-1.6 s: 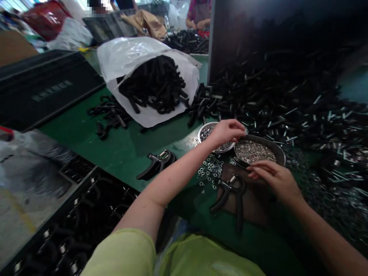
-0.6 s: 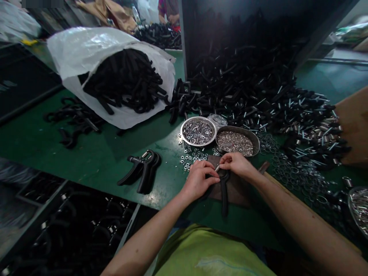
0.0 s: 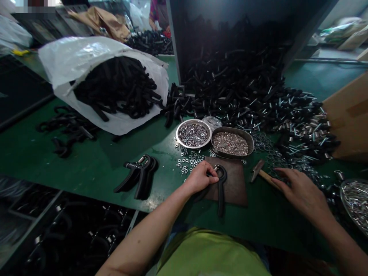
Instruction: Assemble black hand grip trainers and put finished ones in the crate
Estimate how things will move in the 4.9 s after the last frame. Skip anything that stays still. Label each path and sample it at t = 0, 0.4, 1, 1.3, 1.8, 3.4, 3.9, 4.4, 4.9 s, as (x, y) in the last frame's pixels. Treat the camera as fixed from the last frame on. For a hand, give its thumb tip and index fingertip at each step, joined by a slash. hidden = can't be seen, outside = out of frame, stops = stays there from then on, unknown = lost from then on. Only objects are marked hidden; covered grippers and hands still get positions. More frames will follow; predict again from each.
black hand grip trainer: (217, 182) (217, 184) (218, 185) (217, 184) (217, 185) (141, 177) (139, 175) (136, 173) (133, 171)
wooden-handled hammer: (290, 195) (294, 200) (258, 193) (256, 192) (287, 206) (286, 196) (293, 200) stops
black slotted grip handle: hidden hidden hidden hidden hidden hidden hidden (217, 108) (212, 91)
left hand: (217, 180)/(216, 177) (218, 182)/(217, 179) (218, 182)/(217, 179) (218, 182)/(216, 179) (215, 187)/(209, 174) (163, 142)/(161, 140) (217, 111)/(215, 111) (221, 113)/(216, 112) (215, 92)/(216, 87)
right hand: (273, 178)/(273, 173) (274, 181)/(270, 181) (248, 185)/(238, 171) (248, 184)/(240, 169) (271, 205)/(257, 183) (279, 191)/(275, 182) (297, 147)/(290, 147) (295, 134)/(300, 132) (293, 141)/(299, 140)

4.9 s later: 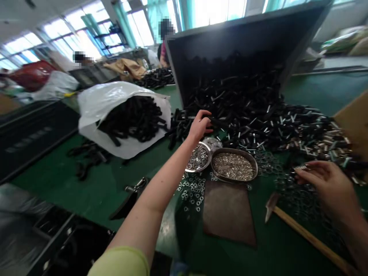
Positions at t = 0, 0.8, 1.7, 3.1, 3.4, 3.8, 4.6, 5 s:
black slotted grip handle: (206, 118) (180, 193) (200, 220) (219, 226) (217, 223) (217, 226) (223, 223) (212, 218)
steel coil spring: (301, 168) (237, 216) (223, 224) (231, 215) (228, 203) (226, 203) (232, 207) (219, 194)
left hand: (209, 120)/(210, 114) (174, 196)/(183, 189) (220, 227)/(215, 221) (234, 232)/(231, 226) (228, 212)/(228, 219) (222, 208)/(229, 218) (232, 218)/(230, 226) (213, 195)/(222, 209)
right hand: (297, 166)/(305, 164) (234, 220)/(238, 215) (225, 222)/(223, 218) (270, 172)/(269, 174) (268, 174)/(266, 173) (265, 177)/(264, 178) (241, 189)/(236, 191) (301, 164)/(295, 159)

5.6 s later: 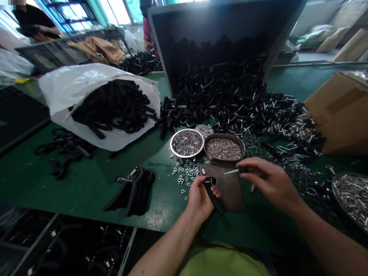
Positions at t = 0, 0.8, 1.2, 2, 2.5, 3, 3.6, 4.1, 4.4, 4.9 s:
black slotted grip handle: (213, 196) (207, 194) (207, 194) (212, 191) (213, 192) (213, 192) (213, 190) (213, 189) (205, 184) (209, 195)
steel coil spring: (204, 172) (201, 176) (200, 174) (216, 177) (219, 178) (219, 178) (219, 177) (218, 177) (214, 177) (212, 171)
adjustment screw with black knob: (237, 171) (215, 186) (214, 186) (214, 191) (216, 192) (216, 191) (216, 192) (215, 192) (211, 183) (206, 180)
left hand: (207, 177)/(210, 182) (206, 182)/(209, 184) (204, 181)/(207, 185) (216, 200)/(211, 183) (219, 204)/(212, 181) (217, 201)/(212, 184) (218, 203)/(216, 180) (217, 202)/(216, 179) (216, 191)/(208, 174) (201, 175)/(210, 181)
right hand: (244, 171)/(239, 165) (218, 186)/(214, 178) (219, 189)/(212, 182) (204, 149)/(203, 151) (192, 136)/(190, 137) (218, 178)/(212, 176) (208, 133)/(206, 134) (201, 130)/(201, 130) (211, 127)/(209, 127) (218, 180)/(218, 182)

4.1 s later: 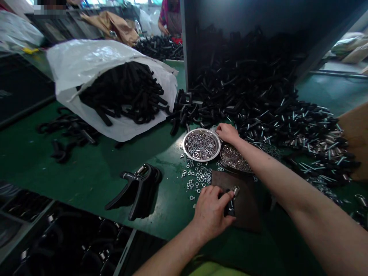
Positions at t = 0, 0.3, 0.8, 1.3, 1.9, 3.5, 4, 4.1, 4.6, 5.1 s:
wooden-handled hammer: (275, 203) (275, 203) (275, 203) (275, 203) (320, 237) (354, 264) stops
black slotted grip handle: (228, 204) (223, 198) (228, 214) (228, 204) (228, 204) (246, 209) (245, 211) (245, 212) (244, 215) (260, 220)
steel coil spring: (236, 190) (234, 192) (233, 185) (238, 190) (238, 194) (250, 191) (250, 191) (250, 191) (250, 192) (263, 194)
adjustment screw with black knob: (232, 208) (229, 198) (225, 194) (234, 205) (232, 206) hidden hidden hidden hidden (266, 207)
black hooked grip handle: hidden hidden hidden hidden hidden hidden hidden hidden (161, 119) (228, 198)
left hand: (233, 219)/(233, 193) (237, 210)/(227, 186) (221, 189)/(230, 196) (239, 220)/(235, 192) (234, 221)/(229, 194) (155, 107)/(142, 101) (153, 97)/(142, 92) (153, 99)/(143, 94) (168, 122)/(163, 115) (220, 190)/(214, 192)
right hand: (218, 132)/(217, 132) (235, 133)/(232, 132) (241, 198)/(240, 200) (239, 197)/(239, 200) (305, 224)/(294, 214) (248, 207)/(239, 201) unknown

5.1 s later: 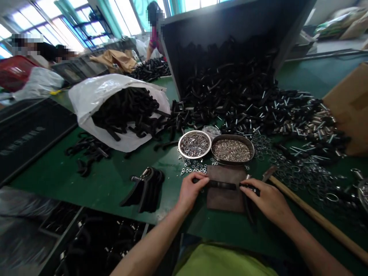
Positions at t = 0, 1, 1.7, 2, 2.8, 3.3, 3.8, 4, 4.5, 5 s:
black slotted grip handle: (249, 201) (241, 216) (244, 224) (237, 224) (235, 226) (236, 224) (230, 212) stops
steel coil spring: (249, 178) (241, 182) (234, 191) (230, 189) (231, 193) (231, 195) (225, 186) stops
adjustment screw with black knob: (254, 189) hidden (250, 208) (238, 204) hidden hidden (236, 198) stops
black hooked grip handle: (217, 185) (217, 194) (220, 205) (216, 202) (215, 205) (221, 204) (215, 202) stops
left hand: (207, 178)/(204, 181) (233, 199)/(230, 193) (247, 223)/(238, 213) (237, 214)/(221, 181) (236, 222)/(217, 186) (236, 219)/(223, 186) (196, 149)/(196, 149) unknown
right hand: (244, 188)/(241, 185) (244, 194)/(238, 195) (236, 202)/(233, 207) (244, 203)/(239, 201) (224, 198)/(229, 205) (228, 197)/(228, 199) (200, 144)/(201, 145) (199, 142)/(199, 142) (199, 142)/(198, 141) (226, 173)/(221, 174)

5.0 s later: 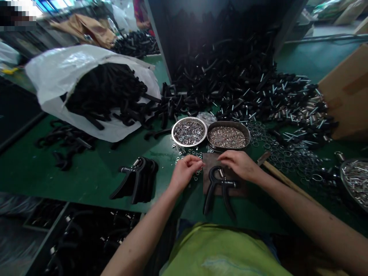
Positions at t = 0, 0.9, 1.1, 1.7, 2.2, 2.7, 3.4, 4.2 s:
wooden-handled hammer: (296, 189) (305, 195) (310, 198) (286, 209) (309, 198) (282, 180) (255, 162) (255, 162)
black slotted grip handle: (227, 196) (227, 197) (227, 197) (226, 197) (219, 189) (213, 183) stops
adjustment screw with black knob: (232, 184) (233, 185) (233, 184) (233, 184) (220, 177) (209, 171) stops
black hooked grip handle: (211, 189) (212, 187) (213, 186) (212, 185) (223, 186) (228, 185) stops
left hand: (203, 162)/(202, 163) (224, 184)/(222, 184) (223, 186)/(222, 183) (218, 190)/(217, 174) (219, 186)/(219, 179) (228, 204)/(224, 185) (207, 115)/(206, 114) (211, 118)/(214, 118)
right hand: (223, 160)/(218, 161) (268, 177)/(273, 172) (285, 181)/(289, 179) (265, 199)/(251, 182) (278, 183)/(276, 172) (207, 118)/(206, 118) (218, 111)/(214, 111) (227, 162)/(226, 165)

